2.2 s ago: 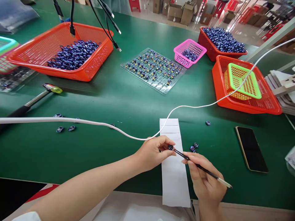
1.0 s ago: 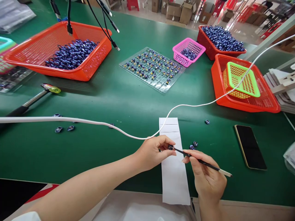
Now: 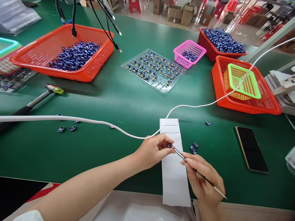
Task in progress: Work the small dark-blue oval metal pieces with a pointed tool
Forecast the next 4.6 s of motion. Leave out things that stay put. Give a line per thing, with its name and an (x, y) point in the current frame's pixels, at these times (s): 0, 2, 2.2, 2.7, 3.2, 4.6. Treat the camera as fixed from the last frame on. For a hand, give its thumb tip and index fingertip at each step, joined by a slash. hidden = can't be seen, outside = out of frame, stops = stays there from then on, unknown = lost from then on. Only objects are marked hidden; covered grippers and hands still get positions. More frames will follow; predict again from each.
black tweezers with a pale end: (200, 174) (200, 162) (202, 163) (200, 168) (206, 176) (207, 175)
left hand: (175, 151)/(173, 145) (176, 154)/(175, 145) (176, 154)/(175, 147) (175, 153)/(174, 147) (180, 157)/(173, 146) (177, 158)/(174, 150)
right hand: (187, 166)/(188, 163) (192, 159)/(189, 154) (191, 158)/(188, 153) (189, 164)/(189, 158) (192, 170)/(194, 165) (192, 168)/(193, 165)

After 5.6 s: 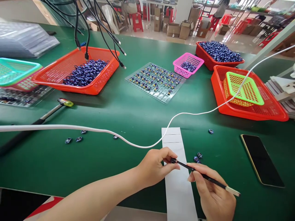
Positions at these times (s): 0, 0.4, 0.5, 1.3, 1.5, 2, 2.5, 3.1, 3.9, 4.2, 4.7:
right hand: (197, 173)/(193, 167) (195, 176)/(194, 170) (194, 176)/(194, 169) (195, 172)/(192, 165) (195, 172)/(192, 164) (197, 174)/(194, 171) (194, 177)/(194, 172) (194, 176)/(193, 171) (192, 178)/(191, 175) (192, 178)/(191, 173) (195, 178)/(194, 172)

